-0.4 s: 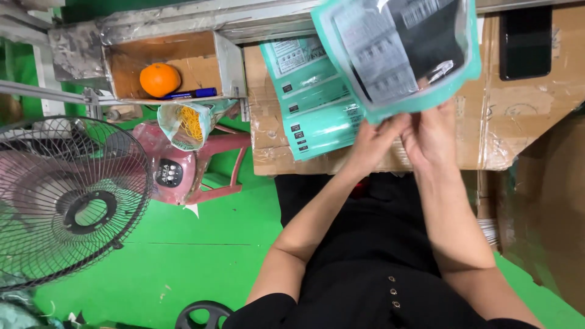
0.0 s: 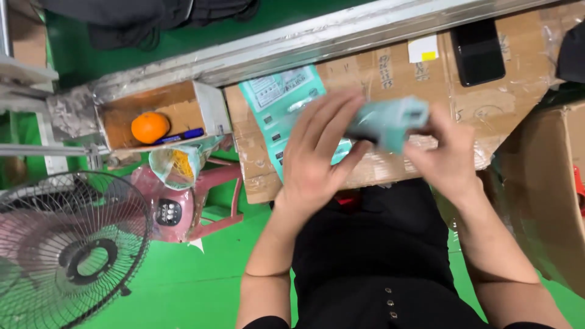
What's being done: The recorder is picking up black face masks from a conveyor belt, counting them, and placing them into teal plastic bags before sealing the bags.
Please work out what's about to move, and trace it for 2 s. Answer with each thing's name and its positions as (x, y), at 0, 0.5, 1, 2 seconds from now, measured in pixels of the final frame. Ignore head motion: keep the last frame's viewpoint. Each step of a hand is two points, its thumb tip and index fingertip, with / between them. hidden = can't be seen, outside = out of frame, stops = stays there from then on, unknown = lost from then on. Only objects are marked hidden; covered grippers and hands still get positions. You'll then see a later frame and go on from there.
teal plastic bag with black masks inside: (370, 121) (402, 137) (401, 139) hidden
left hand: (368, 141)/(365, 108) (345, 139)/(339, 124) (361, 130)/(365, 124) outside
right hand: (393, 134)/(405, 113) (455, 107)/(462, 92) (436, 108)/(441, 106) outside

